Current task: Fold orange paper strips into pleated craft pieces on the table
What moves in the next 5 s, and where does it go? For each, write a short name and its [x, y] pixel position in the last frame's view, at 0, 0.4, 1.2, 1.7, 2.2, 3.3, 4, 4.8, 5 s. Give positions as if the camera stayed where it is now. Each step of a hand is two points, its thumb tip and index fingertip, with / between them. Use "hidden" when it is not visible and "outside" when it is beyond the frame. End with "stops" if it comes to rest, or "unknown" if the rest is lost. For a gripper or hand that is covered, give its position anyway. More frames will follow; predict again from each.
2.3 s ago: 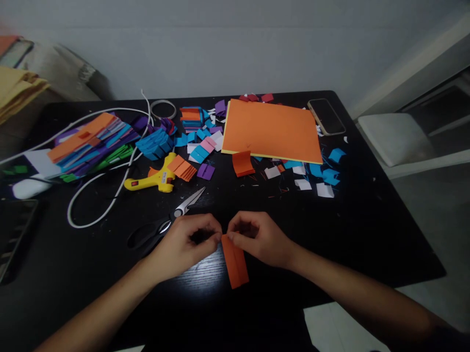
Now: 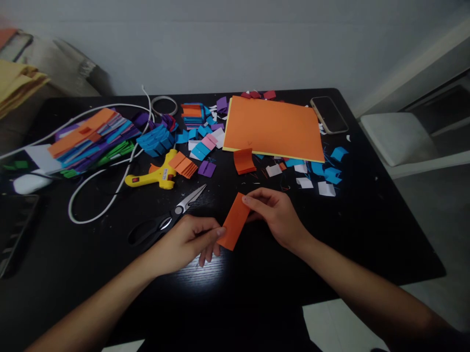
folded orange paper strip: [234, 222] [233, 224] [218, 207] [220, 207] [224, 211] [220, 219] [226, 243] [230, 251] [231, 254]
left hand: [226, 230]/[219, 250] [226, 227]/[213, 249] [201, 205]/[201, 209] [199, 200]/[202, 207] [216, 224]/[214, 197] [219, 235]/[219, 208] [213, 229]/[228, 214] [223, 223]/[223, 225] [220, 224]/[223, 218]
right hand: [240, 198]/[242, 202] [241, 199]/[245, 196] [233, 211]/[236, 212] [235, 208]/[239, 212] [238, 201]/[244, 196] [238, 207]/[231, 194] [235, 220]/[225, 209] [231, 225]/[225, 218] [231, 224]/[225, 218]

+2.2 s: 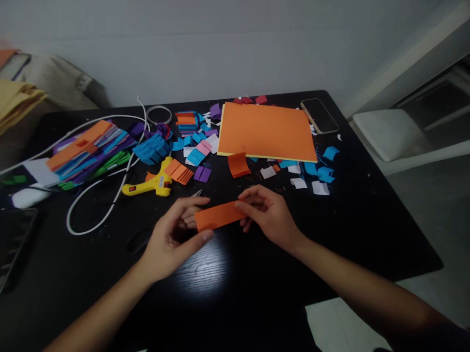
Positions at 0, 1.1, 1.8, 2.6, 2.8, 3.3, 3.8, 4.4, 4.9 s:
folded orange paper strip: [220, 215] [216, 223] [223, 247] [228, 255] [228, 257] [226, 263] [233, 268] [225, 266] [231, 260]
left hand: [212, 228]/[209, 202] [216, 239]/[215, 212] [210, 234]/[224, 218] [220, 227]/[220, 230] [217, 229]/[219, 222] [215, 238]/[221, 231] [215, 245]/[233, 238] [214, 240]/[223, 230] [216, 236]/[220, 229]
right hand: [233, 205]/[240, 199] [234, 210]/[226, 198] [232, 224]/[221, 213] [228, 229]/[221, 222] [227, 228]/[221, 222] [225, 233]/[220, 224] [224, 237]/[221, 229] [225, 233]/[223, 227] [228, 228]/[226, 222]

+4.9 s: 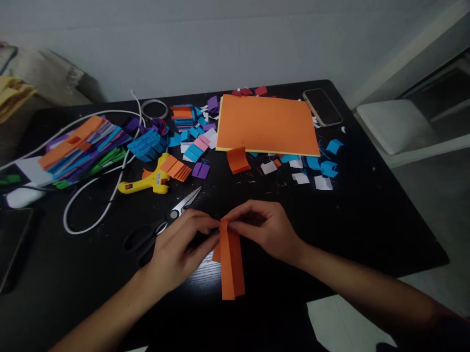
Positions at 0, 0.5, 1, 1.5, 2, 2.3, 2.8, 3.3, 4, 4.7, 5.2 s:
left hand: [215, 234]/[219, 227] [215, 232]/[218, 230] [215, 235]/[223, 225] [217, 236]/[221, 227] [219, 238]/[220, 230] [219, 239]/[221, 231] [220, 239]/[227, 231] [221, 242]/[230, 234] [219, 241]/[227, 235] [218, 225]/[221, 222] [226, 232]/[227, 231]
right hand: [227, 226]/[225, 220] [225, 229]/[224, 222] [224, 229]/[225, 224] [223, 234]/[228, 222] [223, 233]/[229, 222] [224, 233]/[228, 222] [223, 235]/[229, 224] [222, 236]/[225, 227] [228, 233]/[223, 226] [228, 222]/[220, 218] [229, 228]/[223, 225]

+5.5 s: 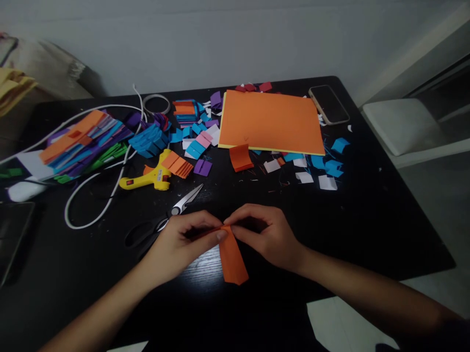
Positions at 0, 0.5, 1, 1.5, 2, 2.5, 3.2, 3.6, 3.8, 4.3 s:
folded orange paper strip: [231, 254] [228, 257] [227, 261] [229, 254] [233, 244] [233, 244] [231, 247] [231, 246] [233, 245] [237, 264]
left hand: [225, 232]/[225, 235] [225, 231]/[224, 236] [220, 231]/[222, 236] [218, 228]/[220, 233] [217, 224]/[219, 230] [215, 226]/[218, 231] [218, 225]/[218, 232] [216, 222]/[218, 231] [217, 225]/[217, 234] [219, 235]/[222, 243]
right hand: [228, 229]/[223, 226] [228, 228]/[223, 225] [225, 231]/[223, 231] [223, 234]/[223, 226] [228, 226]/[224, 221] [227, 228]/[223, 224] [228, 232]/[222, 229] [227, 230]/[223, 225] [227, 228]/[224, 223] [224, 234]/[224, 236]

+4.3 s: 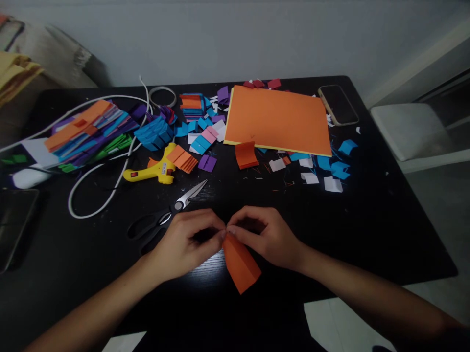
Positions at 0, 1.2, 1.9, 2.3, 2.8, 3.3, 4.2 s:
folded orange paper strip: [239, 261] [237, 260] [229, 263] [227, 250] [226, 249] [230, 255] [236, 251]
left hand: [222, 231]/[224, 239] [219, 228]/[221, 234] [219, 231]/[223, 239] [217, 219]/[219, 227] [216, 230]/[230, 225] [215, 239]/[222, 239] [218, 234]/[222, 234]
right hand: [227, 230]/[227, 232] [228, 227]/[227, 230] [234, 230]/[234, 230] [232, 229]/[227, 219] [229, 224]/[232, 215] [229, 225]/[229, 220] [234, 242]/[230, 246]

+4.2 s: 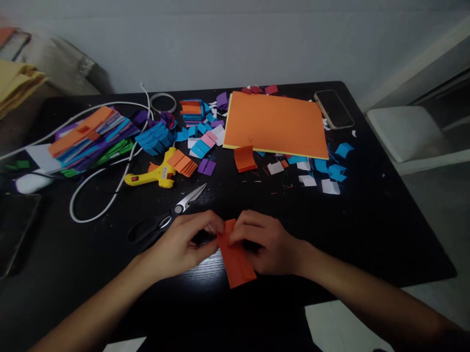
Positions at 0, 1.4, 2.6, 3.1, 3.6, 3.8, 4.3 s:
folded orange paper strip: [235, 254] [221, 262] [227, 262] [224, 262] [223, 261] [223, 261] [217, 245]
left hand: [218, 237]/[222, 237] [220, 233]/[224, 230] [218, 236]/[222, 235] [220, 231]/[224, 231] [219, 229]/[225, 229] [218, 228]/[223, 229] [215, 225]/[220, 224]
right hand: [233, 245]/[230, 249] [241, 243]/[228, 237] [227, 232]/[224, 228] [227, 232]/[224, 227] [227, 231]/[222, 223] [230, 230]/[221, 220] [232, 232]/[220, 216]

